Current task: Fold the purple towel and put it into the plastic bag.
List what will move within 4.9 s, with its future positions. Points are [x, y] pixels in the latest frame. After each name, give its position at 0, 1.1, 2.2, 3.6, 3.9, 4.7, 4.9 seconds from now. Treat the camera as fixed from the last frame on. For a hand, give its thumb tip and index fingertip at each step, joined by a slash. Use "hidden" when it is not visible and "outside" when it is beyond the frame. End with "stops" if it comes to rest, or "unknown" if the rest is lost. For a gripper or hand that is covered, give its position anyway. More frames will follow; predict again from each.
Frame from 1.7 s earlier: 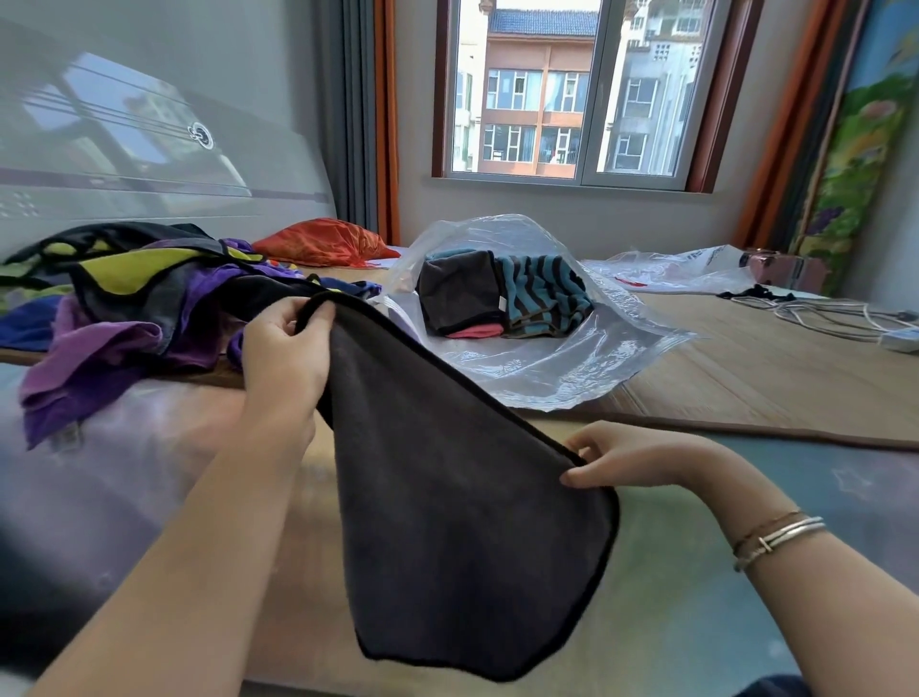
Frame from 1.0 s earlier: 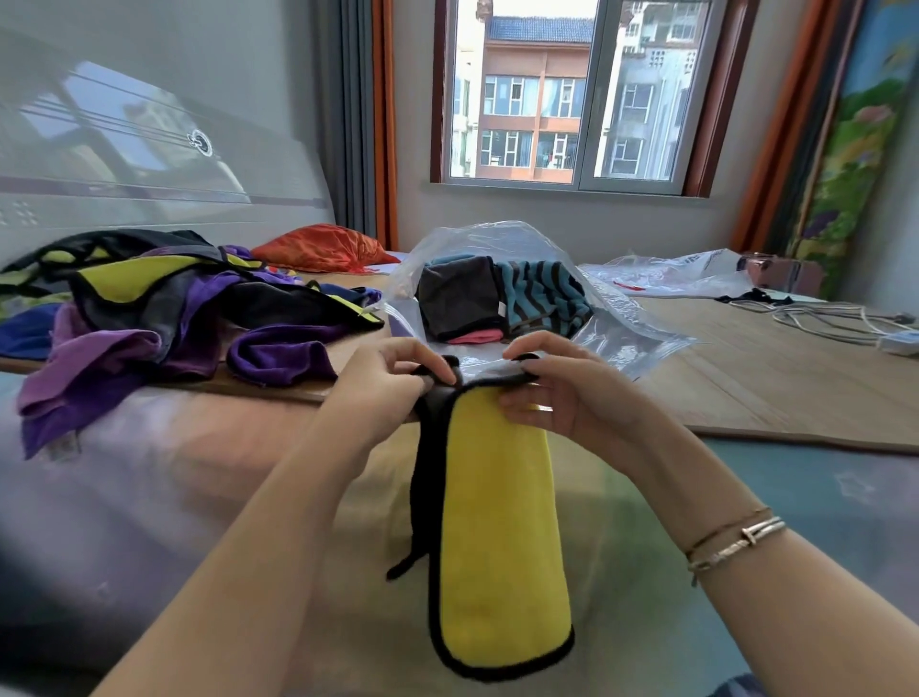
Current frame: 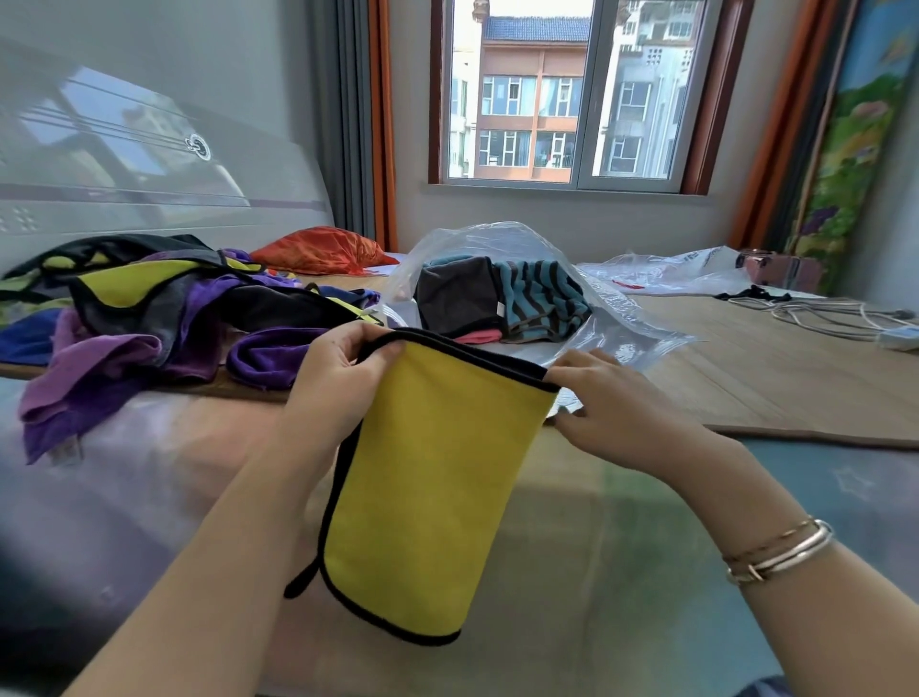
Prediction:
yellow and gray towel with black trim: [428, 481] [537, 458] [495, 398] [465, 308] [457, 300] stops
left hand: [402, 338]/[409, 340] [453, 345]/[451, 378] [433, 363]/[422, 356] [450, 392]/[418, 382] [400, 341]/[416, 354] [377, 369]/[410, 344] [322, 372]/[355, 355]
right hand: [558, 410]/[533, 393] [564, 338]/[535, 354] [570, 360]/[555, 349] [458, 346]/[444, 323] [435, 336]/[426, 304] [436, 332]/[434, 320] [401, 342]/[404, 346]

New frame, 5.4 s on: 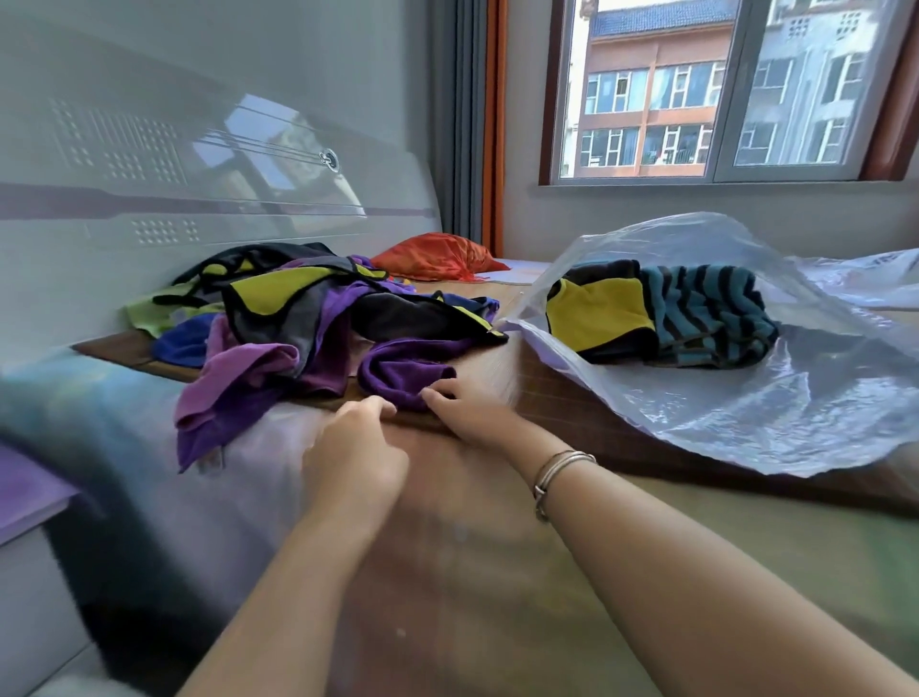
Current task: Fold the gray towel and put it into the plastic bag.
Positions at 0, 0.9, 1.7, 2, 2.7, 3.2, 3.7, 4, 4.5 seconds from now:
dark purple towel: [408, 371] [519, 447] [610, 531] [650, 532] [714, 552] [725, 598] [890, 585] [858, 561] [775, 552]
gray and yellow towel with black trim: [422, 319] [422, 319] [495, 396] [489, 389] [520, 402] [534, 411] [554, 389] [553, 388] [492, 378]
left hand: [369, 447]/[389, 402] [498, 444]/[518, 441] [494, 428]/[514, 398] [459, 420]/[467, 411] [517, 441]/[495, 375] [533, 443]/[563, 417] [543, 426]/[517, 403] [511, 424]/[521, 351] [456, 414]/[450, 396]
right hand: [423, 392]/[417, 401] [594, 409]/[591, 434] [572, 450]/[573, 468] [586, 469]/[592, 481] [723, 522]/[724, 482] [700, 513]/[668, 471] [904, 469]/[861, 423] [872, 469]/[830, 399] [788, 475]/[763, 402]

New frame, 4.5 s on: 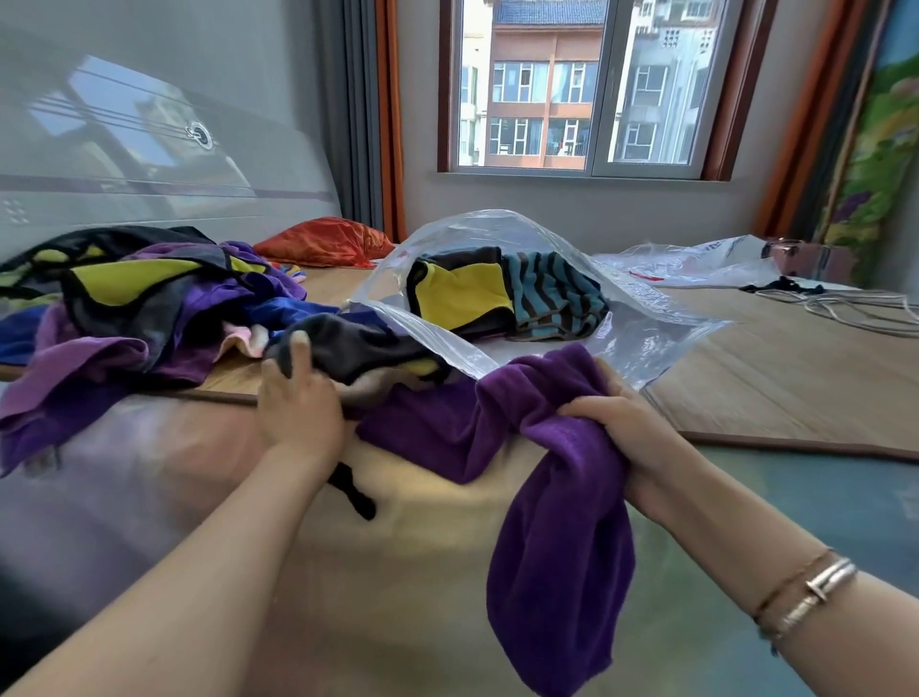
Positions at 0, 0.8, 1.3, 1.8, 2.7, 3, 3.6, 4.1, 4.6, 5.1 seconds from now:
dark purple towel: [553, 474] [570, 471] [554, 544] [546, 497] [551, 516] [544, 520] [550, 479] [541, 445] [554, 524] [570, 466]
gray and yellow towel with black trim: [352, 356] [311, 381] stops
left hand: [313, 392]/[310, 375] [556, 383]/[527, 357] [482, 352]/[516, 356] [421, 425]/[424, 413] [387, 370]/[366, 346] [384, 413]/[405, 377] [406, 337]/[410, 323] [404, 331]/[411, 321] [442, 413]/[443, 413] [455, 353]/[468, 362]
right hand: [553, 414]/[539, 360] [601, 361]/[564, 347] [606, 392]/[610, 398] [690, 379]/[697, 350] [734, 400]/[708, 335] [719, 401]/[683, 374] [765, 329]/[758, 332] [735, 323]/[731, 338] [678, 413]/[693, 422] [774, 354]/[771, 370]

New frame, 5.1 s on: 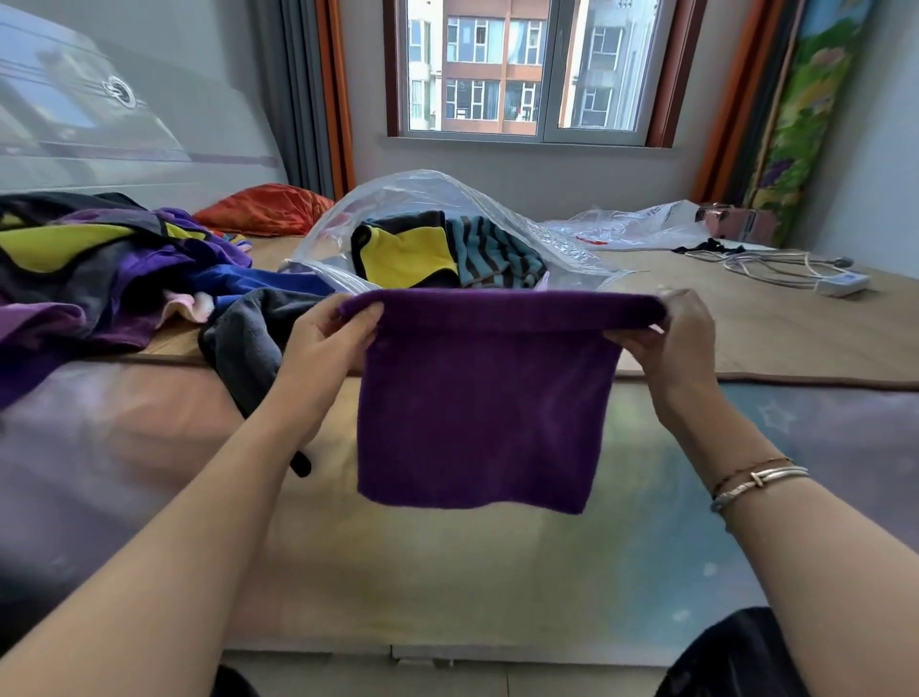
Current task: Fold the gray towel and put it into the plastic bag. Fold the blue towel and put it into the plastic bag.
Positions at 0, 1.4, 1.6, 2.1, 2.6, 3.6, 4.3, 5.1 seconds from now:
dark purple towel: [488, 395] [476, 413] [474, 409] [490, 397] [471, 401] [452, 275] [393, 258] [398, 260]
left hand: [383, 300]/[396, 308] [368, 380]/[352, 356] [367, 349]/[354, 341] [391, 391]/[381, 376] [430, 326]/[429, 328] [411, 239]/[418, 245] [352, 307]/[360, 304] [330, 305]/[371, 300]
right hand: [656, 294]/[651, 306] [585, 366]/[580, 360] [588, 357]/[586, 348] [584, 340]/[593, 321] [498, 358]/[496, 273] [462, 272]/[459, 261] [392, 289]/[393, 255] [381, 295]/[382, 281]

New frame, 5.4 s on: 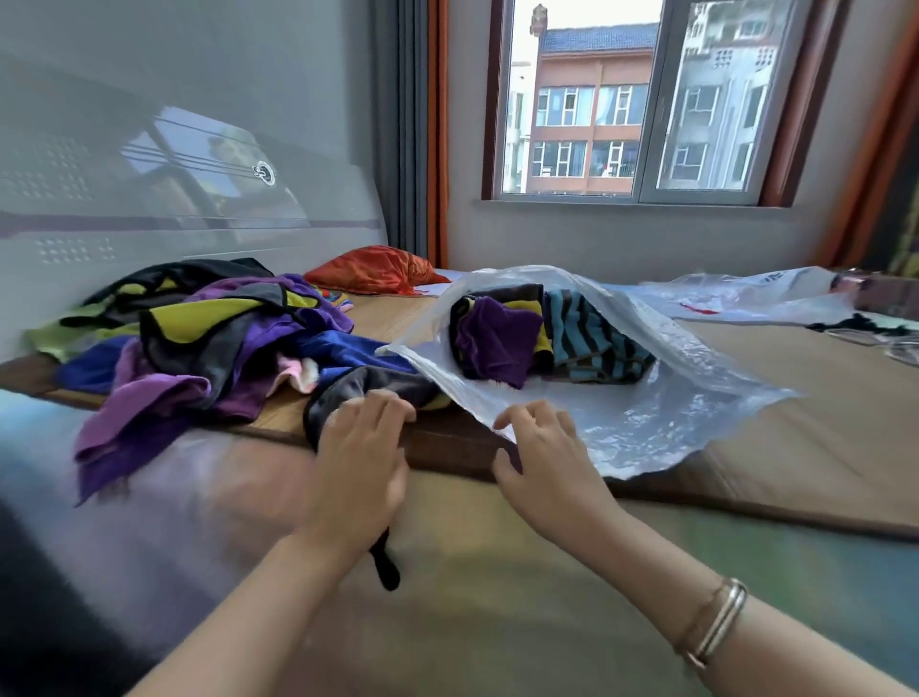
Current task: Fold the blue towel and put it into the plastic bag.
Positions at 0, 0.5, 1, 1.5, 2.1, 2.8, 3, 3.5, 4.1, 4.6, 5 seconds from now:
gray and yellow towel with black trim: [359, 391] [400, 444] [558, 550] [559, 573] [533, 596] [579, 551] [564, 547] [589, 638] [587, 562] [618, 648] [591, 553]
left hand: [399, 459]/[412, 417] [401, 510]/[438, 485] [510, 493]/[500, 530] [509, 475]/[523, 453] [504, 473]/[526, 477] [383, 403]/[379, 414] [424, 437]/[417, 413] [506, 572]/[492, 523] [438, 470]/[434, 445] [501, 471]/[511, 475] [447, 414]/[460, 409]
right hand: [499, 442]/[494, 418] [512, 488]/[501, 490] [568, 520]/[541, 512] [650, 477]/[655, 503] [605, 463]/[612, 486] [764, 421]/[755, 436] [741, 464]/[738, 458] [764, 538]/[697, 484] [747, 488]/[745, 471] [695, 489]/[696, 494] [715, 434]/[693, 423]

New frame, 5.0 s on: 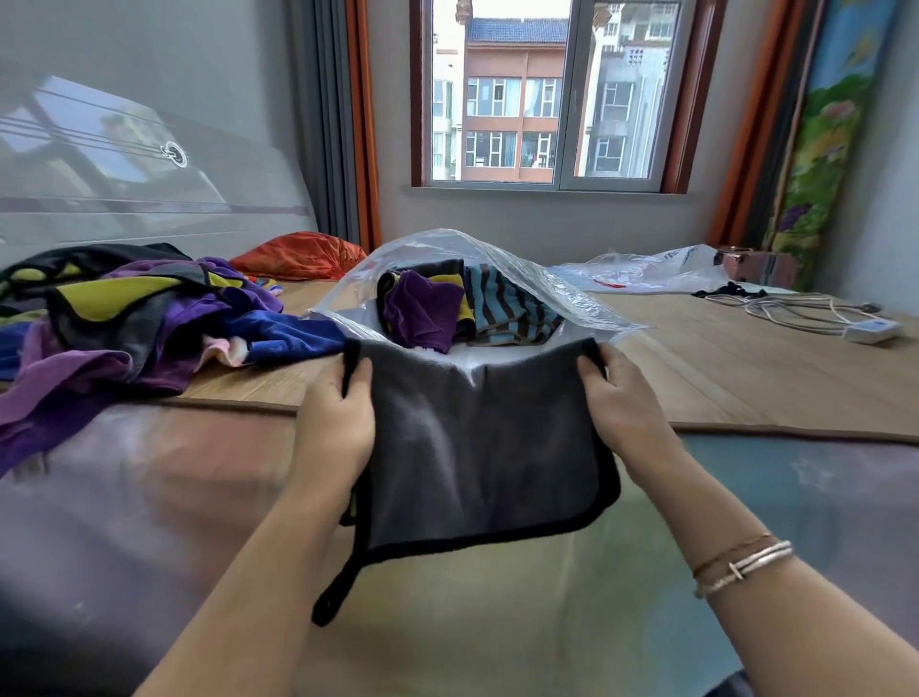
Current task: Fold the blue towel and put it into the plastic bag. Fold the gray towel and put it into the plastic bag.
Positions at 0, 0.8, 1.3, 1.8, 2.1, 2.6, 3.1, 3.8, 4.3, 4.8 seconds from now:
gray and yellow towel with black trim: [481, 446] [474, 495] [459, 435] [470, 322] [484, 305] [497, 304] [503, 297] [511, 305] stops
left hand: [362, 351]/[375, 350] [445, 381]/[473, 387] [420, 370]/[432, 348] [431, 317]/[450, 319] [457, 348]/[450, 333] [478, 371]/[456, 351] [479, 374]/[457, 354] [335, 337]/[353, 329] [136, 415]/[152, 391] [194, 414]/[202, 386]
right hand: [578, 354]/[565, 349] [477, 389]/[485, 391] [508, 377]/[509, 348] [477, 284]/[474, 284] [497, 277]/[499, 284] [508, 308]/[504, 279] [488, 338]/[483, 292] [414, 326]/[402, 299] [235, 362]/[224, 353] [276, 369]/[273, 381]

